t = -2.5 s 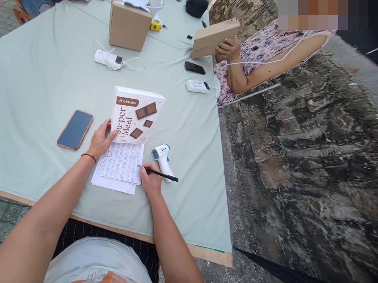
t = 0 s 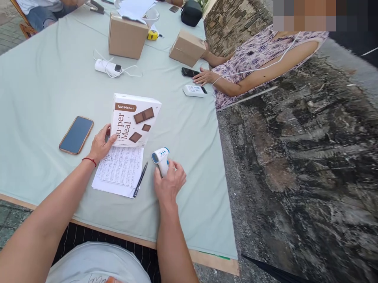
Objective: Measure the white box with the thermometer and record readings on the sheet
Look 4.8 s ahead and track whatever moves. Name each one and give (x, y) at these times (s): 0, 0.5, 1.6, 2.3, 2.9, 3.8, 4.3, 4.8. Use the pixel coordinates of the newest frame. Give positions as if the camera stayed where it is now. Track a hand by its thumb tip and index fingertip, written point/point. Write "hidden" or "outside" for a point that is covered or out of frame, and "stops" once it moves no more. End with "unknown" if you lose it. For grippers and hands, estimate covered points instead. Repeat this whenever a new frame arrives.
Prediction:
black pen: (141, 179) (141, 179) (141, 179) (141, 179) (141, 179) (155, 174) (163, 182) (160, 180)
white and blue infrared thermometer: (162, 162) (144, 158) (138, 154) (173, 161) (166, 160) (169, 164) stops
left hand: (116, 135)/(114, 125) (116, 134)/(114, 124) (116, 134)/(114, 125) (114, 133)/(112, 122) (115, 133)/(111, 121) (118, 138)/(111, 123) (136, 174)/(135, 172) (134, 172)/(134, 170)
right hand: (158, 168)/(165, 160) (142, 166)/(137, 166) (134, 160)/(133, 161) (167, 166)/(164, 168) (159, 164)/(168, 160) (151, 171)/(156, 161) (144, 171)/(145, 171) (142, 171)/(141, 172)

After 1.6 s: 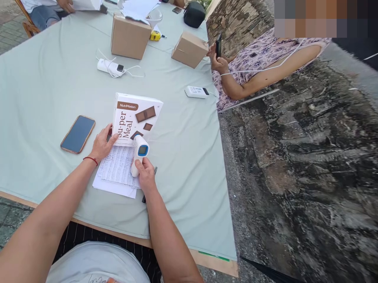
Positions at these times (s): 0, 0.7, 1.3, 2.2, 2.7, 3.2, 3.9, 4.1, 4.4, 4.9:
black pen: (150, 186) (150, 186) (150, 186) (156, 174) (164, 182) (160, 180) stops
white and blue infrared thermometer: (139, 154) (175, 162) (167, 160) (170, 165) stops
left hand: (118, 134)/(115, 124) (116, 132)/(113, 121) (116, 132)/(113, 121) (120, 138)/(113, 122) (137, 174)/(135, 172) stops
right hand: (135, 160)/(134, 161) (169, 167)/(165, 169) (159, 164)/(169, 160) (152, 171)/(157, 162) (145, 171)/(146, 171) stops

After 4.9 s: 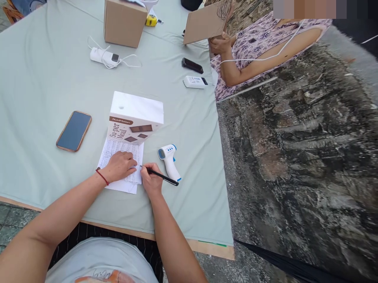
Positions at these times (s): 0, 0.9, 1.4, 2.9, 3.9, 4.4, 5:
white Super Meal box: (135, 119) (135, 119) (133, 116) (133, 127) (125, 115) (115, 106) (131, 115)
black pen: (160, 175) (144, 177) (142, 186) stops
white and blue infrared thermometer: (169, 160) (169, 160) (169, 160) (138, 156) (157, 161) (175, 156) (177, 166)
left hand: (134, 168)/(133, 167) (118, 138)/(115, 141) (122, 134)/(114, 113) (122, 135)/(115, 123) (121, 135)/(107, 114) (117, 130)/(94, 106) (121, 133)/(105, 110)
right hand: (144, 168)/(143, 169) (154, 168)/(146, 160) (144, 161)/(140, 153) (137, 155)/(130, 157) (152, 162)/(148, 164) (166, 160)/(174, 158) (148, 168)/(152, 165)

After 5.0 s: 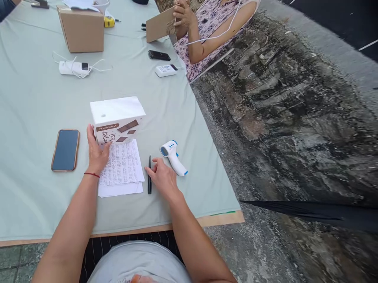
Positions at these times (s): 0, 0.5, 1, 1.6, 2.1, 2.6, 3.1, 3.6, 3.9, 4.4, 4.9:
black pen: (149, 175) (170, 174) (162, 172) (161, 172) (161, 172) (162, 171) (161, 171) (163, 172) (161, 171) (154, 173) (148, 175)
left hand: (113, 141)/(91, 124) (136, 166)/(138, 162) (136, 169)/(137, 164) (136, 170)/(136, 164) (136, 170)/(135, 164) (136, 170)/(135, 164) (136, 169)/(135, 164) (136, 170)/(136, 164) (135, 169)/(136, 164) (117, 151)/(111, 147) (112, 143)/(93, 125)
right hand: (148, 166)/(151, 162) (156, 164)/(154, 160) (143, 167)/(144, 168) (143, 168)/(143, 170) (143, 169)/(143, 171) (144, 168)/(144, 170) (144, 169)/(144, 171) (144, 168)/(145, 170) (144, 169)/(145, 170) (155, 166)/(145, 158) (167, 160)/(173, 154)

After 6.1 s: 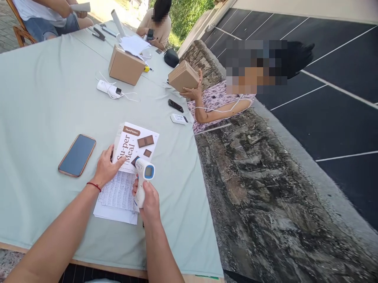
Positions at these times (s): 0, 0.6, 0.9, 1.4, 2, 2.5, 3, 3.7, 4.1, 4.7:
white Super Meal box: (135, 149) (136, 148) (137, 148) (130, 141) (134, 141) stops
black pen: (144, 225) (144, 225) (144, 225) (144, 225) (144, 225) (167, 210) (182, 210) (176, 205) stops
white and blue infrared thermometer: (143, 179) (144, 180) (165, 186) (173, 189) (175, 196) stops
left hand: (124, 157)/(115, 145) (127, 161)/(116, 145) (126, 161)/(112, 141) (123, 159)/(108, 136) (123, 156)/(113, 138) (136, 190)/(139, 185) (134, 194)/(137, 188) stops
right hand: (143, 179)/(137, 182) (143, 181)/(137, 184) (159, 188)/(154, 189) (165, 194)/(169, 190) (154, 196)/(155, 193) (153, 198)/(152, 189) (151, 197)/(146, 191) (143, 196)/(140, 198) stops

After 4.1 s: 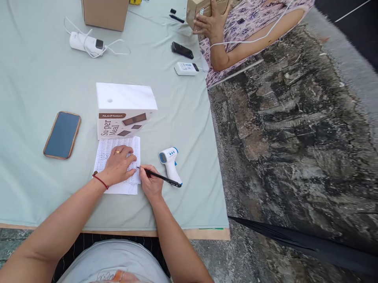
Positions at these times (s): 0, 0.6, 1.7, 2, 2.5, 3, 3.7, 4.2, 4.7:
white Super Meal box: (125, 111) (125, 111) (125, 111) (125, 111) (125, 111) (126, 114) (127, 119) stops
black pen: (160, 177) (161, 177) (161, 177) (160, 177) (148, 194) (128, 204) stops
white and blue infrared thermometer: (171, 164) (171, 164) (171, 164) (171, 164) (171, 164) (167, 160) (128, 158) (129, 159) (154, 164)
left hand: (133, 168)/(134, 162) (133, 168)/(134, 162) (133, 167)/(134, 162) (133, 168)/(134, 162) (116, 143)/(109, 143) unknown
right hand: (141, 168)/(138, 170) (142, 168)/(139, 170) (143, 168)/(140, 170) (142, 168)/(140, 170) (152, 173)/(145, 165) (162, 166)/(169, 160) (135, 157)/(131, 158) (134, 157)/(130, 157) (151, 164)/(148, 161)

